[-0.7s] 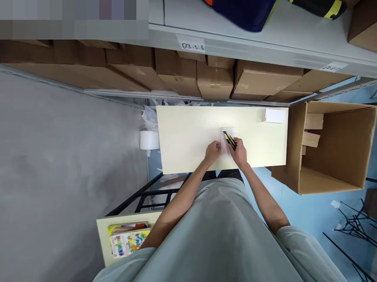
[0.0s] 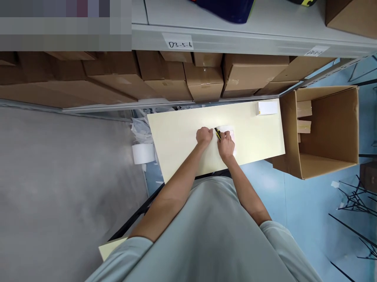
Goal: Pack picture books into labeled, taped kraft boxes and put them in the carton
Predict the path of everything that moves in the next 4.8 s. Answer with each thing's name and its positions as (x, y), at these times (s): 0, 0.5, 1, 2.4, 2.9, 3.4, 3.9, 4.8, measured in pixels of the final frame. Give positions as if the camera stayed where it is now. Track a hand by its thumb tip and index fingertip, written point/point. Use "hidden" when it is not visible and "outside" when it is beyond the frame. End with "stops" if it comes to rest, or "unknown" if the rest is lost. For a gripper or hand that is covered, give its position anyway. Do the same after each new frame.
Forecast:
yellow and black utility knife: (219, 136) (220, 142) (222, 158) (252, 96) (282, 17) (296, 19) stops
left hand: (211, 129)/(212, 135) (212, 129)/(211, 133) (213, 129)/(211, 133) (248, 113)/(253, 114) (278, 55)/(285, 40) (222, 118)/(220, 112) (222, 144)/(218, 141) (225, 142)/(223, 143)
right hand: (221, 139)/(219, 135) (223, 146)/(221, 143) (227, 162)/(223, 159) (257, 104)/(255, 95) (289, 26)/(281, 16) (280, 77)/(274, 67) (236, 141)/(233, 139) (236, 145)/(233, 141)

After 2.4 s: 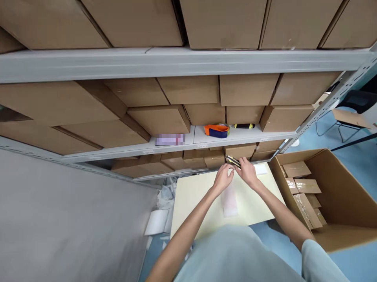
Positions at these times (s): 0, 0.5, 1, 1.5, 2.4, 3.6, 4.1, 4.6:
yellow and black utility knife: (234, 162) (241, 132) (247, 131) stops
pink picture book in foam wrap: (230, 201) (230, 201) (230, 201) (231, 197) (231, 195) (209, 197) (198, 198) (193, 198)
left hand: (232, 171)/(234, 171) (239, 145)/(241, 140) (223, 177)/(222, 173) (227, 201)/(225, 199) (226, 196)/(226, 199) (202, 193)/(205, 192) (193, 201)/(195, 197) (190, 202)/(192, 197)
right hand: (236, 166)/(236, 161) (244, 134)/(240, 132) (247, 152)/(243, 148) (239, 198)/(237, 197) (232, 197)/(232, 195) (212, 194)/(213, 200) (210, 192)/(211, 188) (194, 195)/(203, 189)

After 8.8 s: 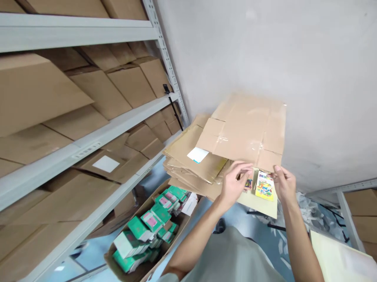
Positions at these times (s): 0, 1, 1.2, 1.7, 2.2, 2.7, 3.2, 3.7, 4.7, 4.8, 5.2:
plain flattened kraft box: (244, 132) (350, 212) (364, 232) (302, 186) (271, 177) (217, 153) (223, 151) (223, 151) hidden hidden hidden
kraft box with white label: (191, 153) (191, 153) (191, 153) (191, 153) (207, 141) (188, 108) (321, 193) outside outside outside outside
left hand: (251, 171)/(253, 166) (315, 206)/(306, 206) (318, 210)/(309, 209) (250, 189)/(249, 176) (194, 167)/(194, 165) (158, 168)/(152, 162) (270, 203)/(289, 205) (336, 270)/(327, 265) outside outside outside

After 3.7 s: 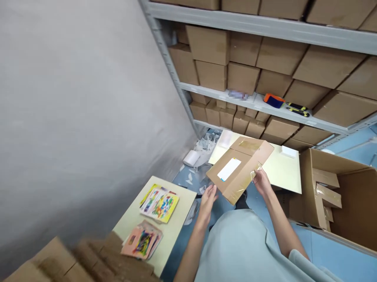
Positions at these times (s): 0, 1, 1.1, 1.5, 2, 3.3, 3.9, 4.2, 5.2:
kraft box with white label: (240, 167) (262, 149) (261, 151) (263, 154) (266, 154) (268, 150) (268, 151) (270, 148) (270, 146)
left hand: (215, 187)/(216, 184) (248, 138)/(246, 138) (248, 139)/(246, 139) (251, 146)/(250, 144) (255, 137)/(254, 137) (257, 145)/(259, 141) (263, 150)/(261, 143) (259, 143)/(259, 130) (259, 141)/(258, 141)
right hand: (253, 170)/(254, 167) (290, 147)/(290, 148) (288, 148)/(289, 150) (281, 150)/(284, 150) (283, 154)/(283, 156) (284, 145)/(284, 143) (279, 156)/(280, 151) (285, 152)/(291, 143) (285, 148)/(285, 150)

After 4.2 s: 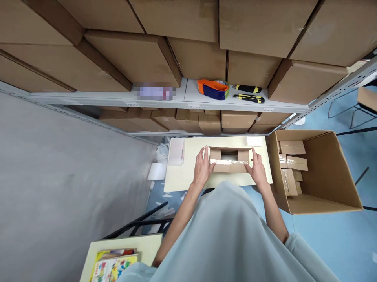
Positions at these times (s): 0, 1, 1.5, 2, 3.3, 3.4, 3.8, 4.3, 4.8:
kraft box with white label: (229, 161) (230, 157) (224, 164) (223, 164) (219, 163) stops
orange and blue tape dispenser: (213, 89) (213, 89) (213, 89) (213, 89) (207, 89) (207, 90) (209, 108) (219, 158) (221, 159)
left hand: (214, 162)/(207, 146) (214, 156)/(213, 155) (208, 163)/(207, 162) (208, 162)/(207, 162) (208, 102)/(211, 97) (208, 106)/(210, 100) (205, 128)/(206, 122) (220, 173)/(219, 167) (217, 172)/(217, 170)
right hand: (247, 163)/(252, 148) (247, 157)/(247, 157) (239, 161)/(236, 161) (238, 161)/(237, 161) (212, 94)/(212, 88) (211, 95)/(212, 88) (208, 114)/(211, 113) (216, 168)/(217, 165) (217, 166)/(218, 168)

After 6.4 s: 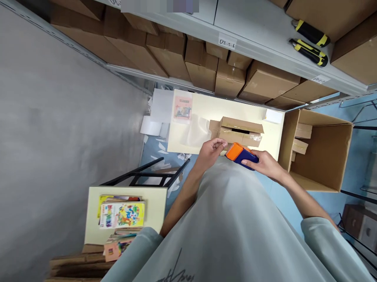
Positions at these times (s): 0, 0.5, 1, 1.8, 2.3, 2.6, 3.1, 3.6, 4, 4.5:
kraft box with white label: (240, 133) (240, 133) (240, 133) (236, 134) (241, 135) (244, 135) (249, 135) (252, 135) stops
orange and blue tape dispenser: (242, 155) (252, 141) (247, 133) (245, 134) (247, 135) (249, 136) (261, 137) (290, 142) (287, 142) (276, 142)
left hand: (230, 143)/(227, 146) (214, 128)/(213, 130) (215, 127)/(214, 129) (219, 129)/(215, 125) (236, 147)/(226, 120) (237, 147)/(230, 121) (238, 144)/(229, 121) unknown
right hand: (240, 161)/(244, 161) (251, 145)/(261, 148) (242, 137)/(252, 139) (240, 137)/(251, 140) (242, 139)/(252, 140) (242, 138)/(249, 140) (254, 140)/(257, 138) (289, 145)/(286, 146) (286, 146)/(286, 146) (271, 144)/(276, 147)

